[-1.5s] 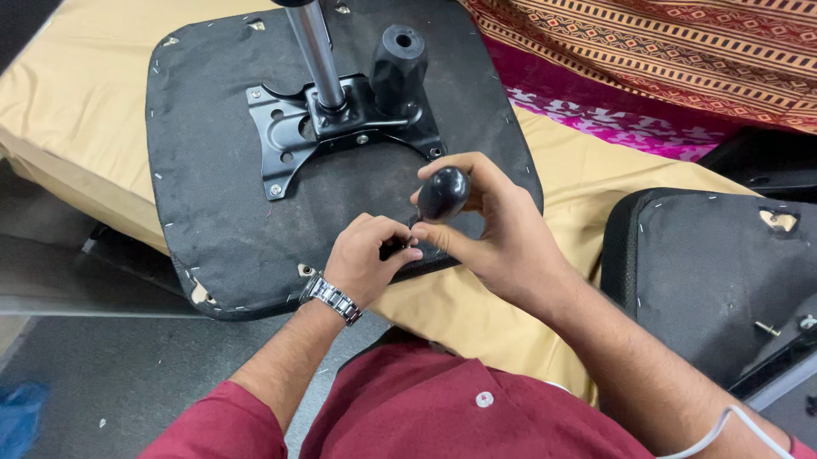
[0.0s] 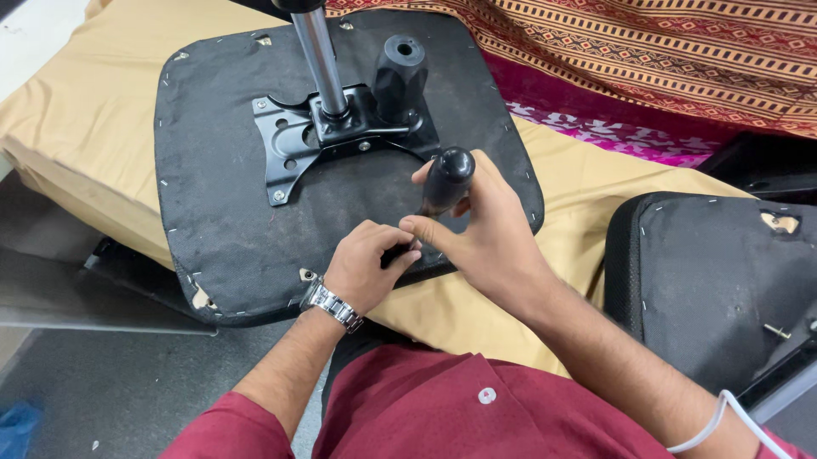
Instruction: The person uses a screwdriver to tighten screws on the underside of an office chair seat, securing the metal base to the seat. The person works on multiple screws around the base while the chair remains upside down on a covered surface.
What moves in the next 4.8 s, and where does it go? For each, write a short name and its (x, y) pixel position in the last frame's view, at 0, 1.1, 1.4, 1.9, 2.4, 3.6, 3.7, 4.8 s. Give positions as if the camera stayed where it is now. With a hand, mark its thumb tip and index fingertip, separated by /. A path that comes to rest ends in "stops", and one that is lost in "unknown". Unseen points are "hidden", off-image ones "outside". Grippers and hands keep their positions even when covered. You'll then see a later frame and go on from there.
black-handled screwdriver: (442, 191) (428, 190) (433, 188) (420, 197) (421, 192) (431, 193) (435, 181) (428, 185)
right hand: (411, 227)/(426, 180) (399, 230)/(408, 183) (405, 221)/(414, 176) (405, 229)/(416, 195) (405, 225)/(412, 187) (405, 225)/(415, 186) (422, 219)/(420, 165) (404, 213)/(420, 176)

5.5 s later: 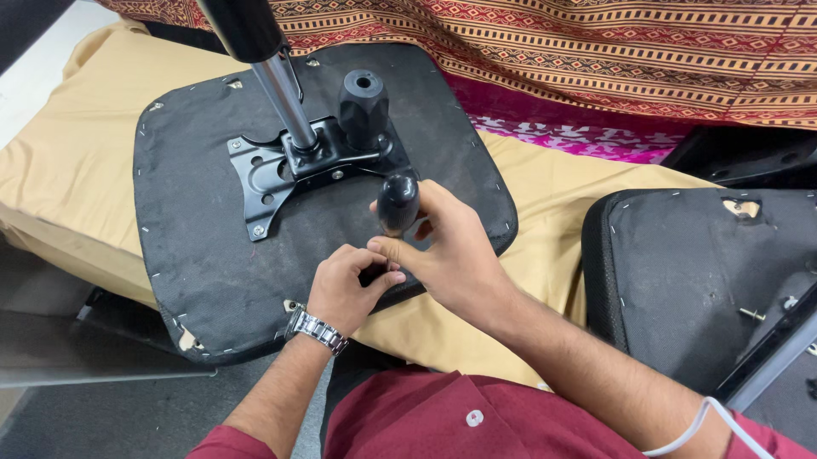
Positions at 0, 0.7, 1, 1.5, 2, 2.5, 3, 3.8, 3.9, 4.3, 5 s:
black-handled screwdriver: (396, 213) (398, 205) (388, 200) (374, 206) (379, 203) (392, 207) (383, 200) (398, 190) (394, 197) (393, 196) (406, 190)
right hand: (377, 245)/(384, 206) (387, 234)/(382, 189) (381, 234)/(380, 195) (376, 236)/(371, 190) (368, 239)/(371, 198) (369, 242)/(379, 208) (370, 236)/(374, 198) (388, 226)/(384, 183) (374, 238)/(381, 192) (372, 240)/(378, 189) (380, 228)/(386, 180)

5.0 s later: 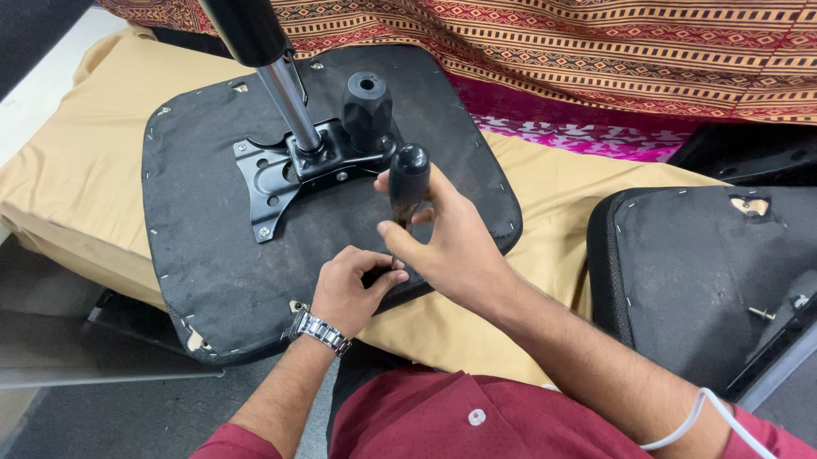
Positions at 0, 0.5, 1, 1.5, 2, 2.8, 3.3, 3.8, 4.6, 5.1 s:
black-handled screwdriver: (407, 190) (392, 202) (394, 202) (373, 214) (393, 193) (412, 205) (397, 192) (410, 192) (414, 190) (408, 193)
left hand: (406, 277)/(395, 264) (404, 278)/(392, 267) (405, 279)/(395, 265) (402, 276)/(377, 270) (403, 277)/(397, 264) (407, 279)/(394, 266) (405, 280)/(396, 267) (405, 275)/(400, 263) (405, 276)/(398, 261) (403, 277)/(393, 264)
right hand: (382, 228)/(388, 180) (374, 243)/(376, 206) (376, 239)/(383, 206) (376, 249)/(378, 209) (380, 231)/(389, 201) (373, 246)/(394, 215) (380, 228)/(393, 193) (395, 226)/(392, 181) (392, 233)/(389, 187) (377, 236)/(386, 193)

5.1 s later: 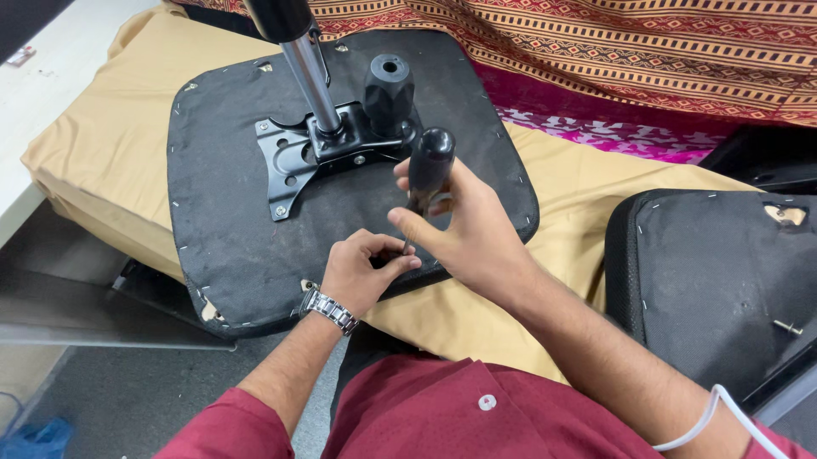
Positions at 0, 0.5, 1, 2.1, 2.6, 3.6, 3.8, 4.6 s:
black-handled screwdriver: (426, 176) (436, 180) (407, 190) (419, 178) (435, 180) (418, 186) (414, 194) (418, 199)
left hand: (416, 263)/(406, 250) (416, 268)/(404, 251) (414, 265)/(404, 251) (415, 263)/(406, 249) (414, 263)/(404, 249) (409, 260)/(406, 242) (409, 259)/(400, 247) (408, 254)/(398, 235)
right hand: (393, 218)/(405, 174) (398, 224)/(414, 196) (387, 232)/(392, 193) (392, 220)/(403, 182) (399, 221)/(412, 185) (399, 224)/(396, 165) (390, 229)/(393, 187) (397, 230)/(402, 187)

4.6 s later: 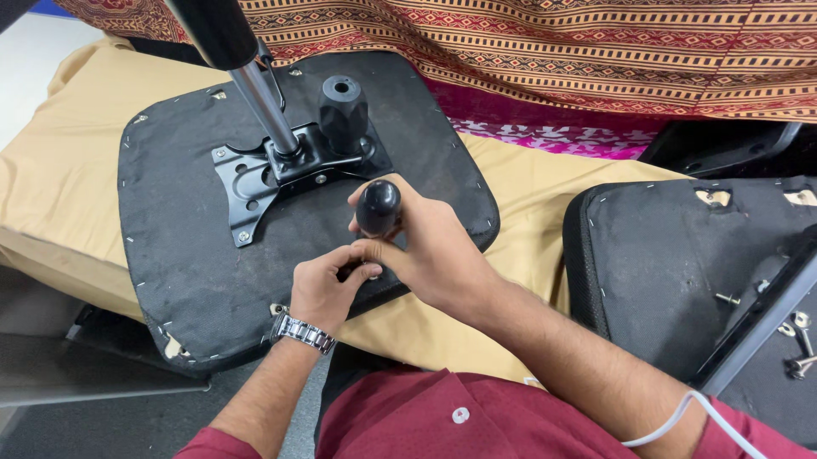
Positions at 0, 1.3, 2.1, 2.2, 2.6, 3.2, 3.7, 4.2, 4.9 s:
black-handled screwdriver: (377, 215) (389, 185) (397, 182) (394, 182) (397, 180) (385, 184) (381, 190) (369, 191) (374, 199)
left hand: (376, 269)/(365, 251) (380, 273)/(378, 259) (382, 273)/(381, 257) (383, 273)/(380, 258) (382, 273)/(382, 258) (378, 274)/(379, 257) stops
right hand: (358, 247)/(360, 205) (363, 228)/(377, 183) (373, 217)/(382, 167) (372, 219)/(381, 167) (371, 216)/(382, 167) (361, 222)/(373, 170) (357, 224)/(370, 185) (352, 232)/(365, 189) (352, 232)/(362, 191)

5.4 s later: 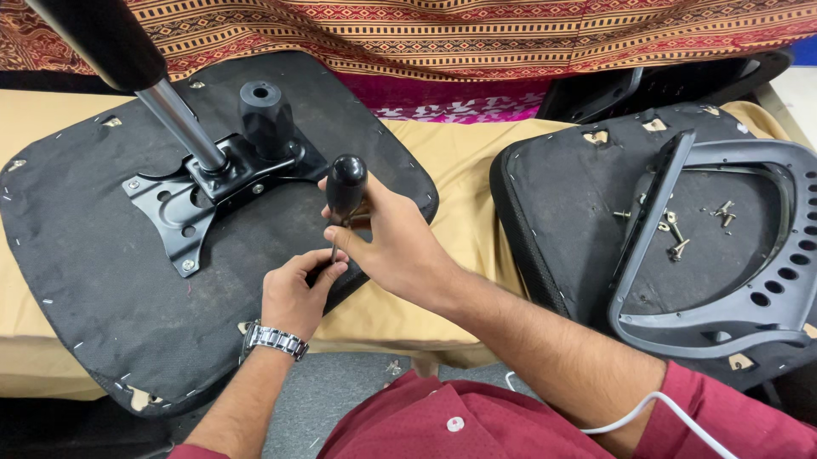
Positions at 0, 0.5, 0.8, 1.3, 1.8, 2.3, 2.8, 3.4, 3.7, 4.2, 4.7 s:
black-handled screwdriver: (345, 195) (343, 196) (349, 199) (348, 200) (345, 198) (350, 199) (355, 201) (319, 195) (330, 190) (340, 188) (340, 198)
right hand: (329, 236)/(328, 191) (329, 236)/(330, 205) (334, 238)/(331, 204) (333, 239)/(331, 203) (326, 242)/(330, 210) (333, 243)/(330, 204) (341, 240)/(335, 189) (318, 242)/(311, 199) (326, 238)/(310, 189) (329, 241)/(320, 188) (330, 242)/(322, 198)

